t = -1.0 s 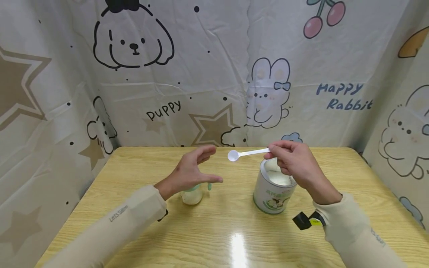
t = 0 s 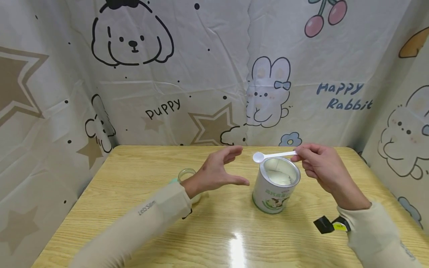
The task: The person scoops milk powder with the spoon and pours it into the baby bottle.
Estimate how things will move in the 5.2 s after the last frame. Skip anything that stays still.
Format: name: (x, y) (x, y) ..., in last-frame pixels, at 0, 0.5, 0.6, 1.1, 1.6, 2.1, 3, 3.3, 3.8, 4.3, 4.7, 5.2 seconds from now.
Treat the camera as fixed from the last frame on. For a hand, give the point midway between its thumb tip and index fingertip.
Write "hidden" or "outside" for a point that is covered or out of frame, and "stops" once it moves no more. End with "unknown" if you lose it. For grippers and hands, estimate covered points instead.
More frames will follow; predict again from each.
white plastic measuring spoon: (275, 155) (285, 158) (286, 159) (289, 165) (289, 167) (289, 170) (283, 171) (284, 173) (282, 178) (284, 173) (289, 171) (289, 171)
left hand: (244, 164) (255, 168) (257, 168) (267, 169) (271, 168) stops
right hand: (291, 151) (302, 153) (304, 153) (306, 158) (305, 160) (301, 161) (289, 164) (286, 169) (282, 170) (290, 160) (301, 158) (303, 161)

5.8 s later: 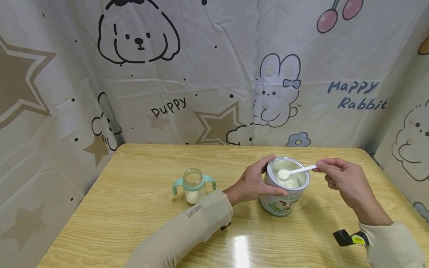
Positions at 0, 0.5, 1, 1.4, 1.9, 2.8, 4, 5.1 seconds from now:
white plastic measuring spoon: (298, 170) (298, 168) (302, 165) (302, 163) (299, 161) (288, 159) (268, 153) (237, 156)
left hand: (279, 172) (279, 172) (278, 173) (270, 169) (262, 167) (249, 162) (227, 160) (200, 162)
right hand: (313, 163) (313, 162) (318, 160) (319, 157) (316, 154) (304, 153) (285, 147) (254, 147)

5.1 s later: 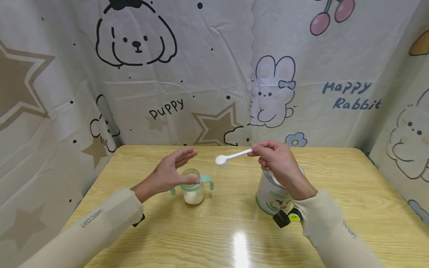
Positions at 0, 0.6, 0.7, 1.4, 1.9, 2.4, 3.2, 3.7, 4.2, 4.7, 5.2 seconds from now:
white plastic measuring spoon: (234, 156) (217, 158) (213, 159) (204, 166) (202, 171) (202, 171) (204, 169) (206, 166) (217, 159) (231, 155) (248, 152)
left hand: (197, 162) (193, 169) (193, 170) (193, 175) (194, 176) (193, 177) (194, 177) (195, 177) (197, 170) (206, 165) (219, 162)
right hand: (250, 147) (233, 151) (230, 152) (219, 158) (215, 164) (217, 168) (221, 164) (222, 161) (234, 155) (248, 151) (266, 148)

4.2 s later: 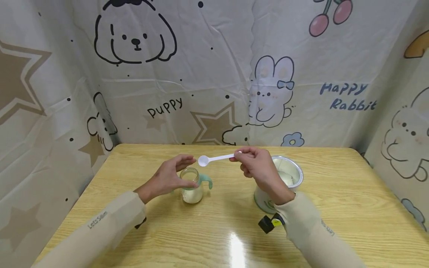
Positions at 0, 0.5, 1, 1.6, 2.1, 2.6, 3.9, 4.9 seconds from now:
white plastic measuring spoon: (217, 158) (230, 154) (248, 151) (263, 150) (272, 151) (280, 154) (297, 164) (283, 171)
left hand: (197, 169) (205, 164) (218, 162) (231, 162) (241, 164) (249, 166) (270, 173) (273, 172)
right hand: (233, 154) (248, 151) (265, 148) (279, 148) (288, 148) (296, 150) (312, 158) (291, 166)

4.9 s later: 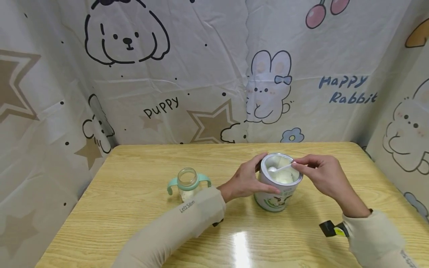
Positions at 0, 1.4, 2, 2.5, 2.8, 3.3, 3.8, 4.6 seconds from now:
white plastic measuring spoon: (282, 168) (291, 166) (292, 167) (291, 167) (293, 166) (293, 163) (295, 158) (290, 156)
left hand: (272, 170) (274, 171) (274, 172) (274, 171) (274, 171) (273, 171) (268, 168) (255, 163)
right hand: (291, 163) (307, 157) (306, 158) (305, 158) (307, 158) (308, 155) (311, 150) (306, 146)

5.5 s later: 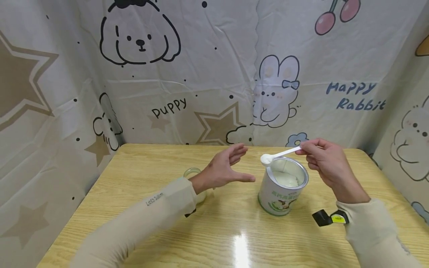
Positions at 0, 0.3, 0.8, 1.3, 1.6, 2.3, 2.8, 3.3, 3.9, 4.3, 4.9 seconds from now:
white plastic measuring spoon: (281, 153) (274, 153) (263, 153) (253, 151) (245, 152) (225, 156) (213, 159) (206, 165) (204, 171) stops
left hand: (248, 159) (242, 159) (232, 159) (221, 158) (214, 159) (199, 164) (197, 170) (199, 175) stops
right hand: (296, 145) (290, 144) (280, 143) (270, 143) (262, 143) (242, 148) (231, 151) (223, 157) (216, 165) (216, 168) (217, 168)

